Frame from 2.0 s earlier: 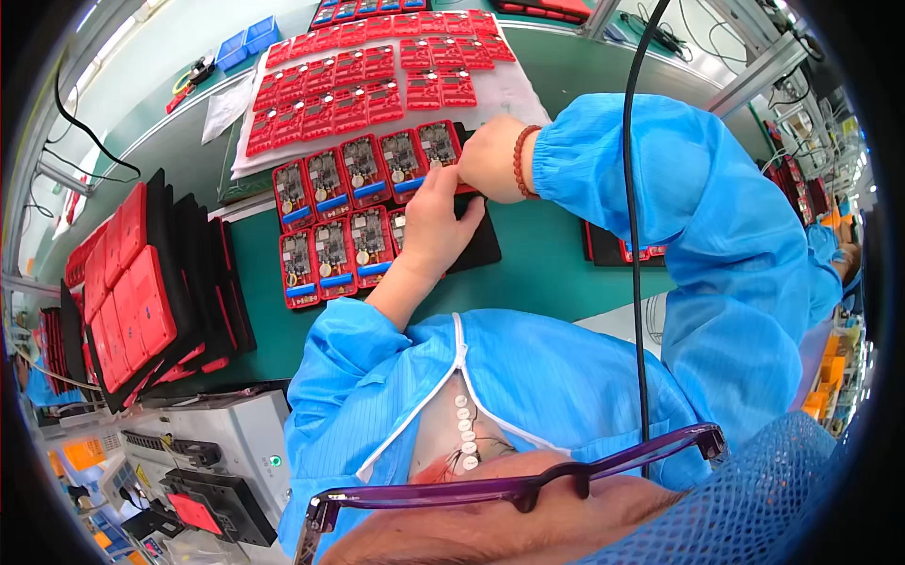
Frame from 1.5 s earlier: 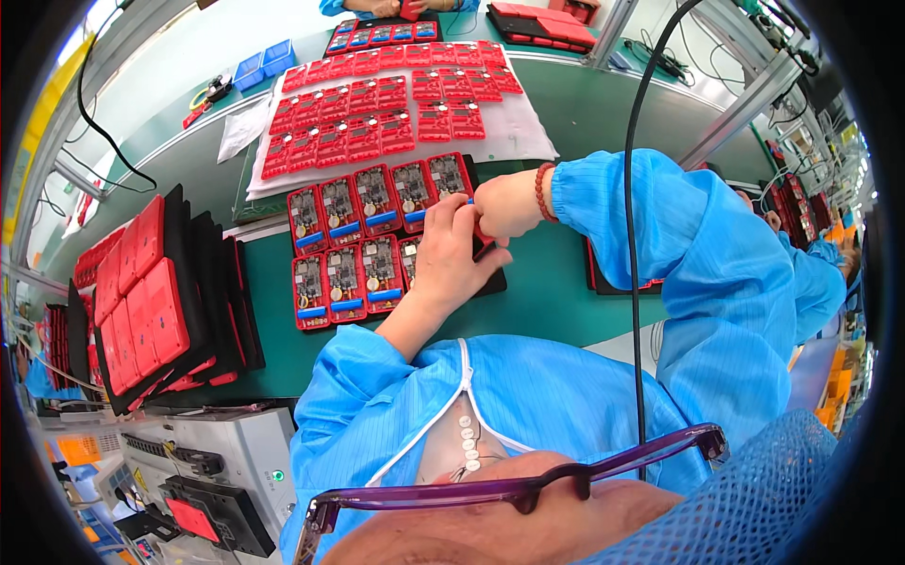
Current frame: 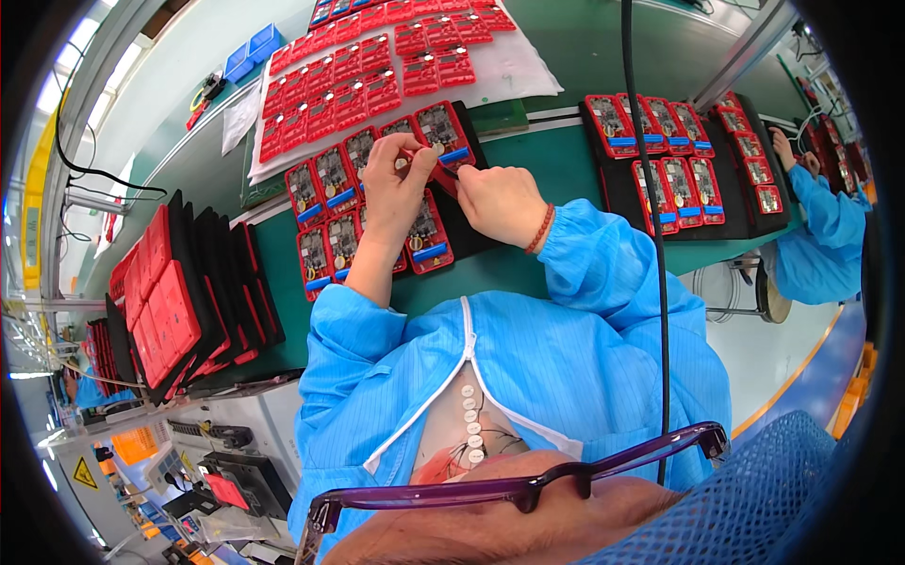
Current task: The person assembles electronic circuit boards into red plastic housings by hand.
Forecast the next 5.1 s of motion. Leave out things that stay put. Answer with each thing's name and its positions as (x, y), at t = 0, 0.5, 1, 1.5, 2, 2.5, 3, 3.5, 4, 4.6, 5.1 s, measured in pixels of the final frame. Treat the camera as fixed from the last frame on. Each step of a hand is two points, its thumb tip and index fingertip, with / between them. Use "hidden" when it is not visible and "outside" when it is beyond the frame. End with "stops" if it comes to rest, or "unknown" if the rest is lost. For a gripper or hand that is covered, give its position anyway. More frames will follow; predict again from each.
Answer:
red plastic back cover: (441, 178) (452, 187) (450, 180) (449, 178) (436, 180) (451, 179) (468, 190) (464, 196) stops
red housing with circuit board: (448, 178) (459, 187) (458, 180) (456, 180) (446, 180) (457, 175) (472, 185) (466, 191) (467, 193) stops
small black pry tool: (452, 172) (468, 180) (462, 169) (472, 172) (482, 176) (468, 132) (498, 163) (487, 173) (486, 173) (478, 172) (476, 175)
left hand: (434, 151)/(418, 147) (451, 151)/(432, 144) (450, 147)/(431, 140) (453, 148)/(439, 141) (427, 150)/(420, 144) (431, 167)/(432, 154) (459, 180)/(448, 159) (457, 190)/(446, 158) (471, 188)/(453, 160) (447, 169)/(443, 161) (447, 172)/(445, 162)
right hand: (461, 190)/(473, 191) (471, 191)/(481, 196) (467, 181)/(476, 188) (475, 187)/(480, 181) (474, 187)/(477, 192) (459, 138)/(447, 154) (491, 170)/(475, 172) (484, 186)/(475, 170) (487, 189)/(472, 177) (483, 182)/(483, 193) (483, 188)/(492, 196)

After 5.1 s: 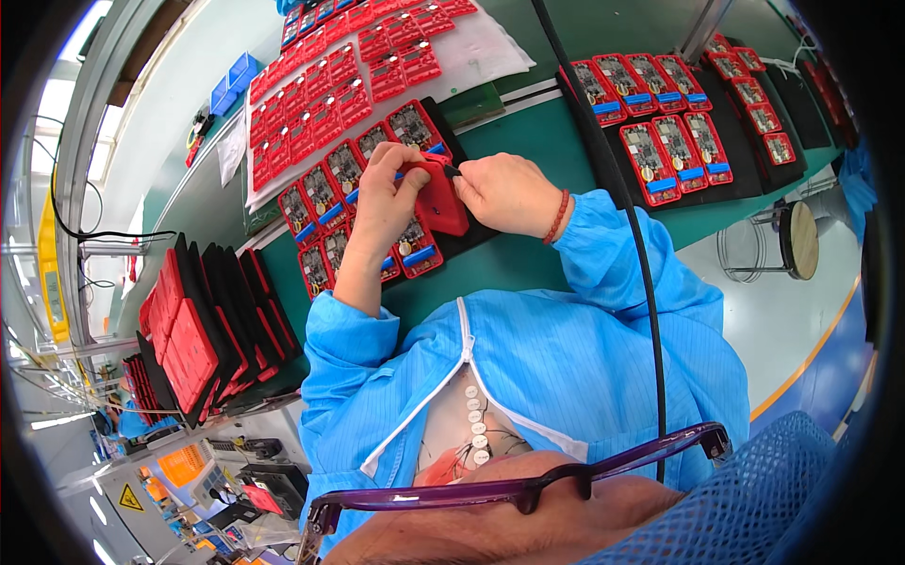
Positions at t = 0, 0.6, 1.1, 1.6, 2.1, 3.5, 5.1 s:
red plastic back cover: (440, 199) (446, 202) (452, 195) (453, 202) (442, 194) (385, 192) (442, 141)
red housing with circuit board: (450, 194) (458, 192) (464, 186) (465, 188) (461, 176) (477, 46) (460, 234)
small black pry tool: (451, 171) (460, 173) (470, 168) (486, 160) (499, 154) (506, 29) hidden
left hand: (423, 173)/(418, 163) (429, 177)/(428, 163) (442, 174)/(443, 162) (444, 183)/(448, 173) (428, 168)/(432, 162) (342, 182)/(349, 172) (472, 225)/(449, 178)
right hand: (459, 183)/(472, 189) (469, 188)/(476, 204) (480, 179)/(490, 181) (489, 207)/(496, 204) (481, 171)/(481, 159) (474, 36)/(497, 43) (461, 136)/(467, 147)

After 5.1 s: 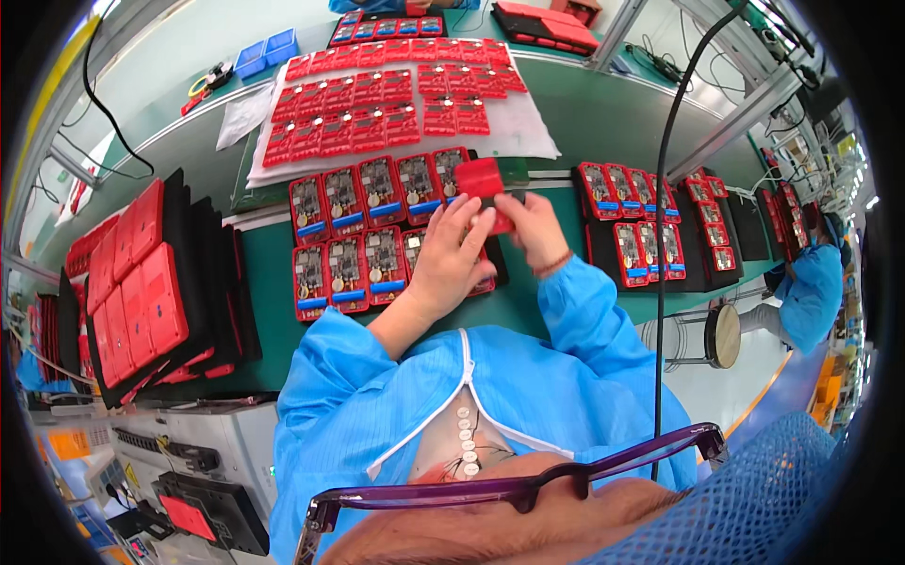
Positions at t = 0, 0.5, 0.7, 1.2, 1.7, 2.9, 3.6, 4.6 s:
red plastic back cover: (484, 191) (513, 127) (509, 126) (515, 122) (497, 109) (513, 132) stops
red housing with circuit board: (481, 275) (477, 257) stops
small black pry tool: hidden (541, 127) (538, 128) (544, 130) (507, 104) (587, 121) (622, 123) (534, 142)
left hand: (490, 271)/(494, 224) (494, 301)/(497, 247) (492, 304)/(496, 249) (484, 307)/(491, 253) unknown
right hand: (500, 192)/(499, 204) (522, 127)/(527, 136) (519, 127)/(524, 137) (524, 124)/(523, 126) (504, 96)/(506, 95) (577, 109)/(563, 113) (633, 105)/(613, 101) (513, 143)/(522, 133)

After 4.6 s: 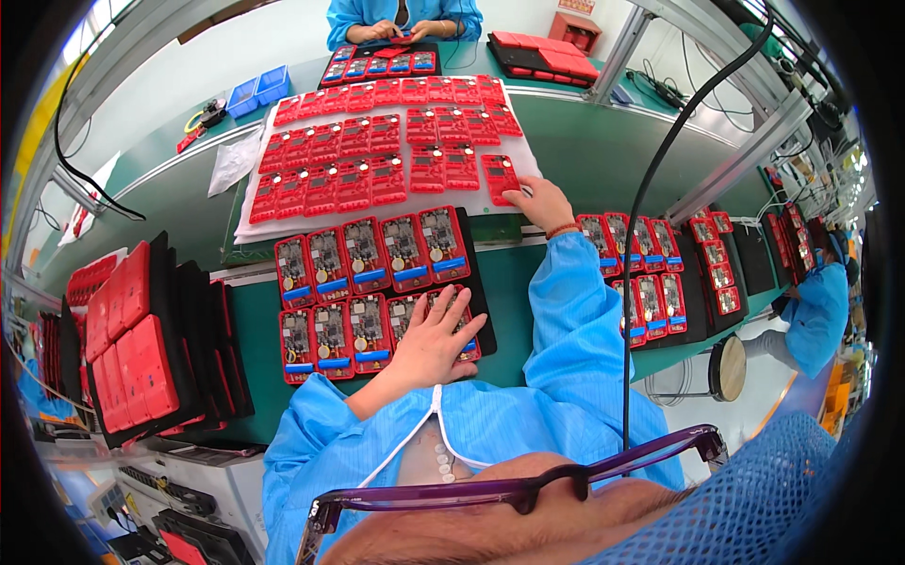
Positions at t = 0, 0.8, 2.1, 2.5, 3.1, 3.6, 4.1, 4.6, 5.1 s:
red housing with circuit board: (461, 328) (461, 328) (542, 345) (678, 321) (699, 304) stops
black tray of open red housings: (383, 295) (383, 295) (447, 305) (600, 284) (629, 274) stops
left hand: (469, 372)/(480, 318) (382, 335)/(357, 279) (325, 304)/(327, 289) (535, 261)/(534, 263) (575, 257)/(579, 273) (514, 305)/(523, 273) (499, 289)/(508, 250) stops
right hand: (503, 194)/(514, 181) (487, 188)/(515, 170) (558, 281)/(561, 286) (685, 271)/(683, 278) (695, 265)/(696, 276) (745, 360)/(749, 357) outside unknown

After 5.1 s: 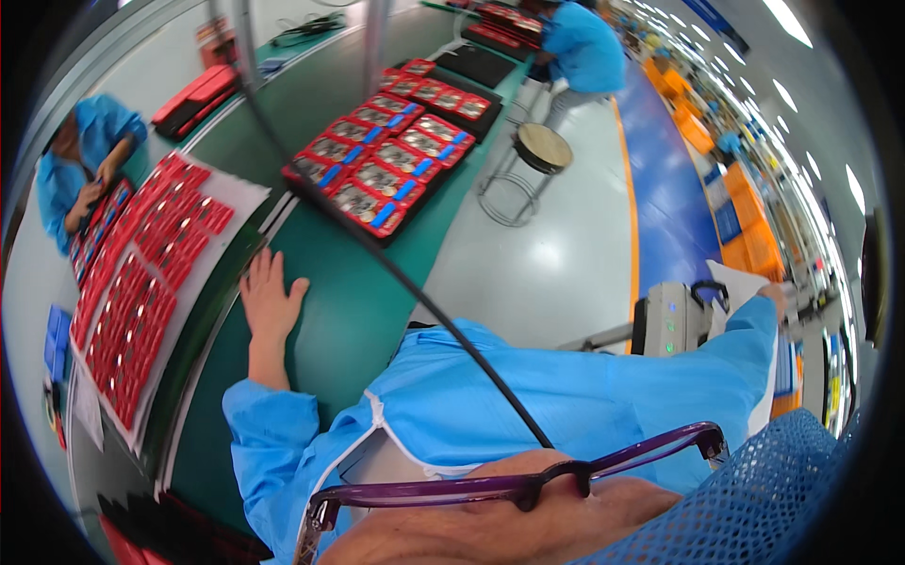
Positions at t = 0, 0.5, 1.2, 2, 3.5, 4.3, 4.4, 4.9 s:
white foam sheet: (656, 290) (391, 111) (74, 287) (126, 268) (135, 288) (137, 297) stops
left hand: (300, 283)/(274, 255) (312, 279)/(282, 254) (313, 268)/(291, 249) (101, 454)/(83, 398) (126, 421)/(121, 457) (159, 320)/(136, 324) (160, 319)/(138, 323) (282, 279)/(271, 257)

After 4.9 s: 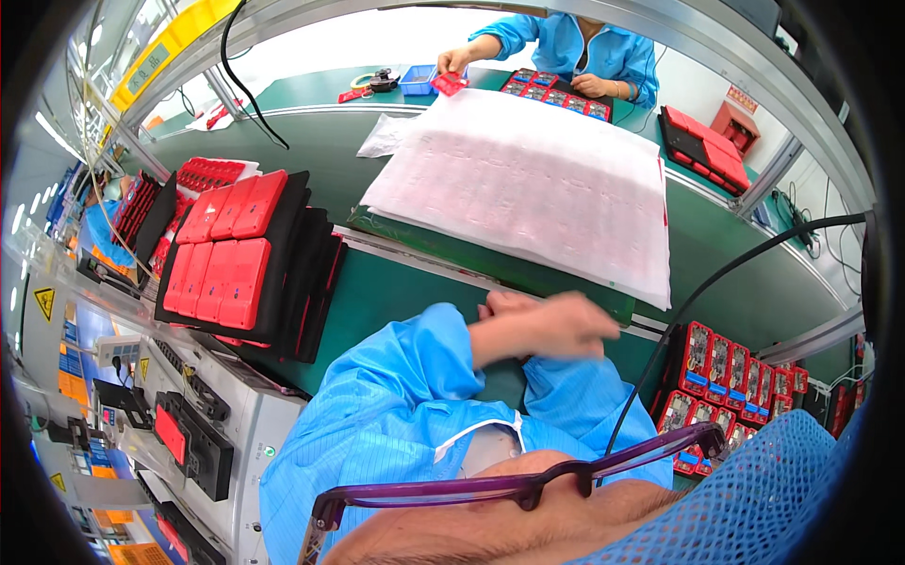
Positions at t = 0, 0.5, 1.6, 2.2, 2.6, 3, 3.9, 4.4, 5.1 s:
black tray of closed red devices: (226, 250) (226, 250) (226, 250) (246, 236) (233, 245) (282, 215) (486, 370) (490, 354) (490, 354)
closed red plastic device: (191, 218) (191, 218) (191, 218) (202, 211) (189, 218) (227, 169) (452, 306) (452, 286) (457, 305)
left hand: (593, 355)/(610, 336) (589, 349)/(593, 332) (501, 332)/(513, 315) (172, 219)/(169, 239) (167, 228)/(165, 244) (193, 185)/(192, 192) (398, 323)/(379, 320) (458, 270)/(428, 248) (473, 282)/(464, 255)
right hand: (480, 309)/(491, 306) (472, 305)/(484, 303) (472, 306)/(485, 305) (409, 270)/(420, 280) (278, 231)/(287, 253) (362, 206)/(362, 228) (583, 400)/(572, 411) (589, 368)/(598, 367) (513, 328)/(509, 319)

